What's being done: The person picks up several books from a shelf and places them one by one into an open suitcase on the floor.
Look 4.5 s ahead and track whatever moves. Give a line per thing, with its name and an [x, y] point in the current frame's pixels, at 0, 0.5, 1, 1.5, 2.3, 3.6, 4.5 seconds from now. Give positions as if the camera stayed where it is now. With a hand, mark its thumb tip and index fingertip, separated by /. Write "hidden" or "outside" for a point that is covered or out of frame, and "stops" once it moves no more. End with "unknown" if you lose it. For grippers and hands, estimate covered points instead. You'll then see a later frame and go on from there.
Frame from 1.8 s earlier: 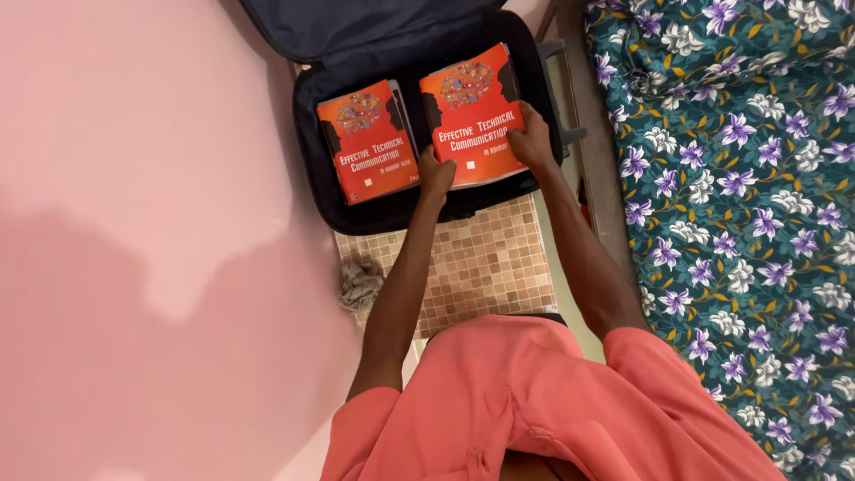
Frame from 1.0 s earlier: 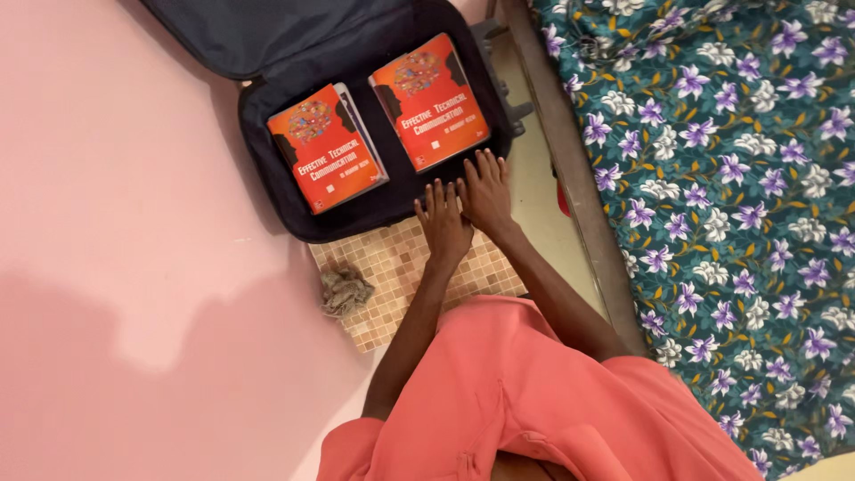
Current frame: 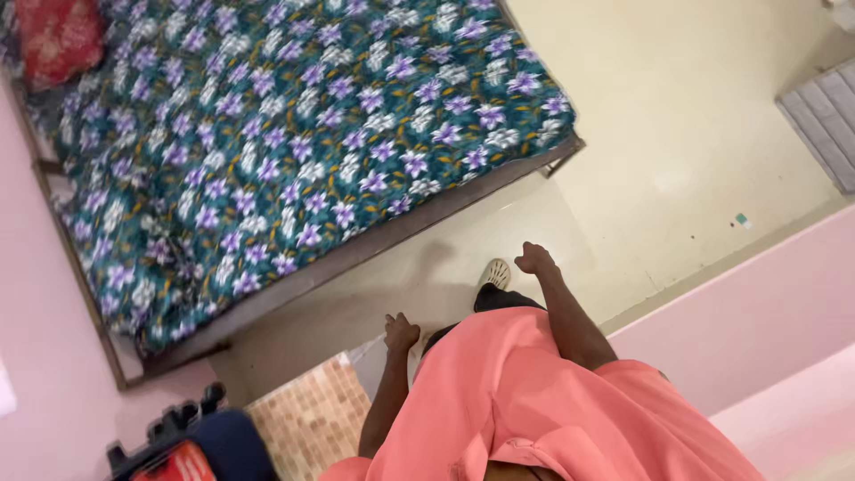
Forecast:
left hand: [417, 321]/[401, 311] [530, 206]/[519, 203] [631, 115]/[620, 121] [728, 14]/[717, 21] outside outside outside
right hand: [513, 258]/[523, 244] [632, 266]/[640, 266] [746, 150]/[754, 154] outside outside outside outside

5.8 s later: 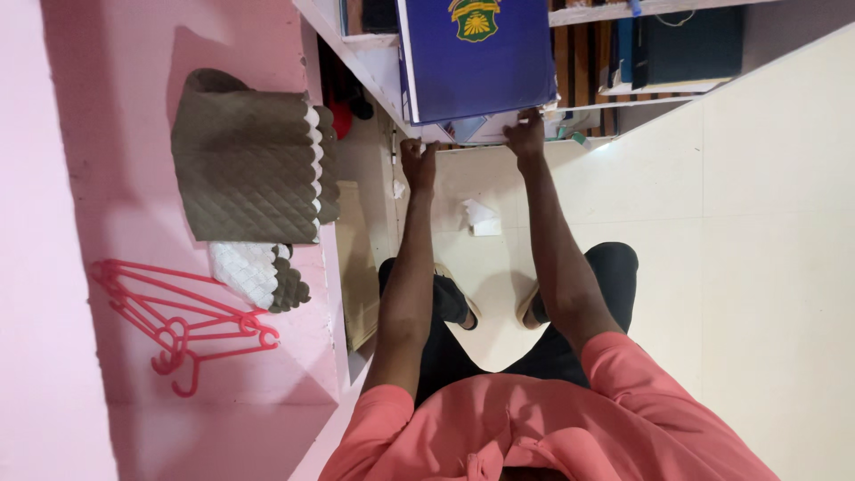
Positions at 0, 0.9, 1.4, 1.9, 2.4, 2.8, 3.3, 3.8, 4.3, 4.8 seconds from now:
white Micro Economics book: [474, 128] outside outside outside outside hidden hidden hidden hidden hidden
left hand: [437, 132]/[415, 128] [756, 368]/[786, 315] outside outside outside outside unknown
right hand: [502, 125]/[515, 108] outside outside outside outside unknown

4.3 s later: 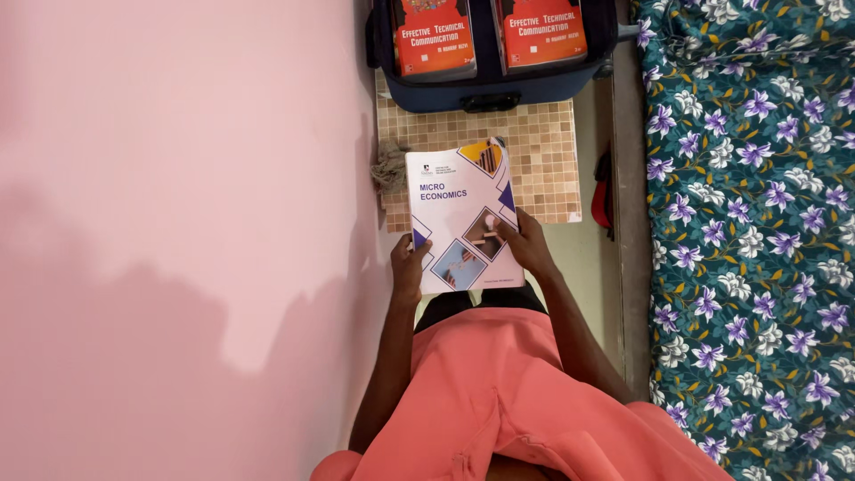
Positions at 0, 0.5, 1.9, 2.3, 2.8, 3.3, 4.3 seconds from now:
white Micro Economics book: [465, 218] [461, 101] [442, 20] [442, 20] [442, 20] hidden hidden
left hand: [430, 242]/[427, 237] [429, 131]/[420, 125] [495, 156]/[505, 132] [521, 244]/[538, 223] [605, 345]/[618, 336] [644, 460]/[646, 455] outside
right hand: [498, 222]/[498, 220] [503, 106]/[500, 92] [511, 151]/[528, 128] [561, 267]/[576, 255] [611, 413]/[619, 415] outside outside

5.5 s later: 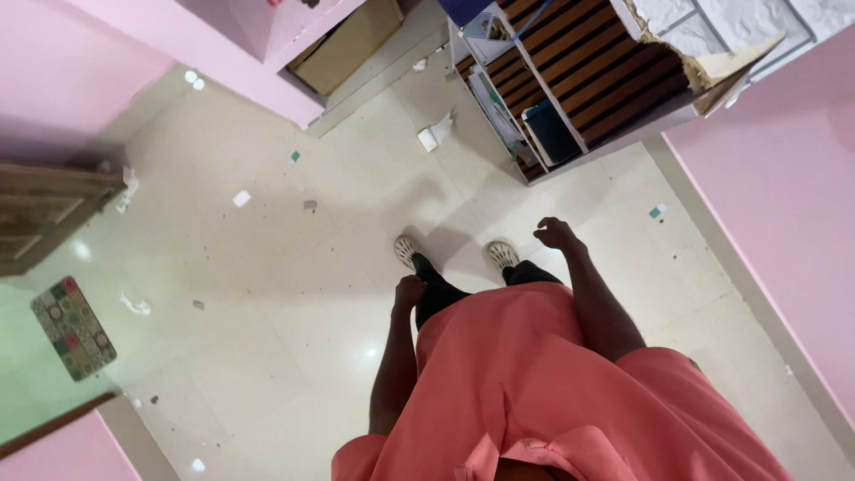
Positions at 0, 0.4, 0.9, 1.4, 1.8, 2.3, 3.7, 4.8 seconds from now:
white Organization Behaviour & HRM book: [489, 32] [489, 32] [477, 15] [467, 1] outside [452, 6] [478, 260] [807, 474]
left hand: [431, 277]/[425, 275] [364, 226]/[362, 222] [363, 95]/[367, 96] [437, 14]/[434, 11] [463, 12]/[458, 2] [449, 25]/[444, 20] [459, 217]/[472, 227] [764, 407]/[773, 409]
right hand: [530, 233]/[535, 224] [490, 217]/[497, 214] [450, 123]/[458, 126] [451, 56]/[469, 66] [472, 38]/[485, 49] [463, 54]/[472, 63] [458, 282]/[469, 286] [740, 464]/[742, 466]

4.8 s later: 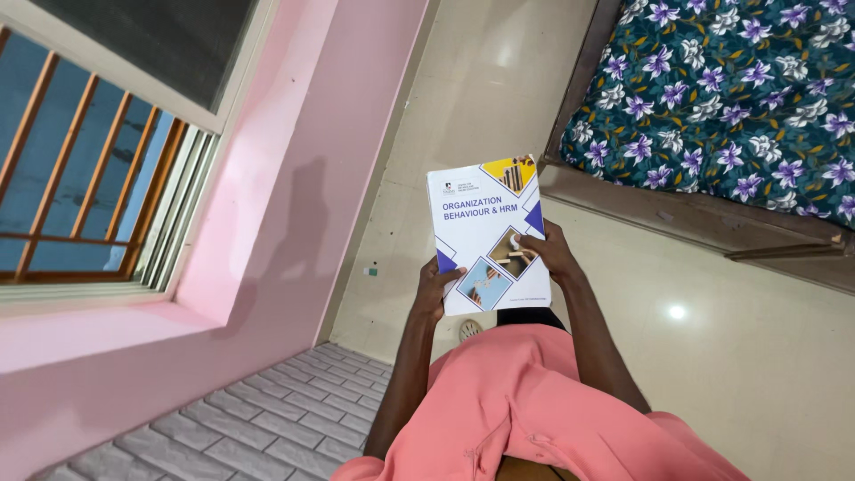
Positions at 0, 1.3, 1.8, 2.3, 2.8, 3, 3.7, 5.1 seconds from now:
white Organization Behaviour & HRM book: [489, 235] outside outside outside outside outside outside hidden
left hand: [464, 272]/[459, 253] outside outside outside outside outside outside outside
right hand: [519, 240]/[518, 229] outside outside outside outside outside outside [490, 21]/[487, 44]

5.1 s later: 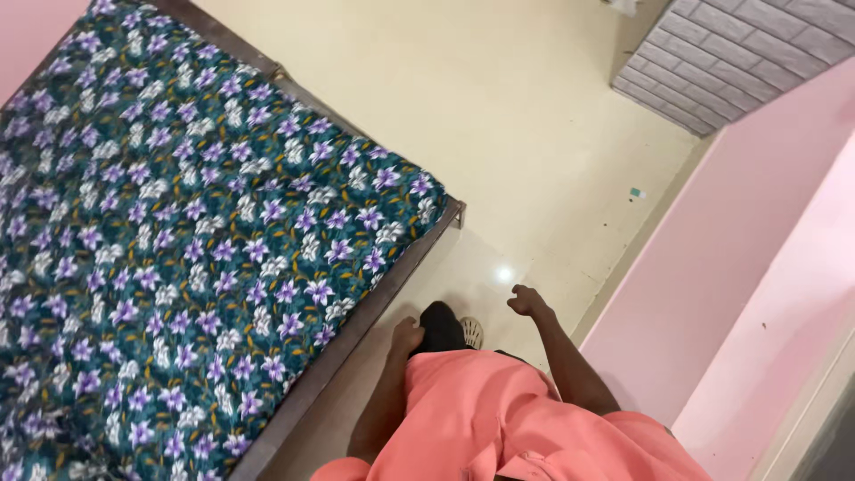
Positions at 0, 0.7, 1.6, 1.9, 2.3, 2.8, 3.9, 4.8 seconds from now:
left hand: [423, 325]/[414, 313] [460, 165]/[453, 170] outside outside outside outside outside outside
right hand: [507, 299]/[512, 286] [539, 159]/[548, 159] [617, 8]/[622, 16] outside outside outside outside outside

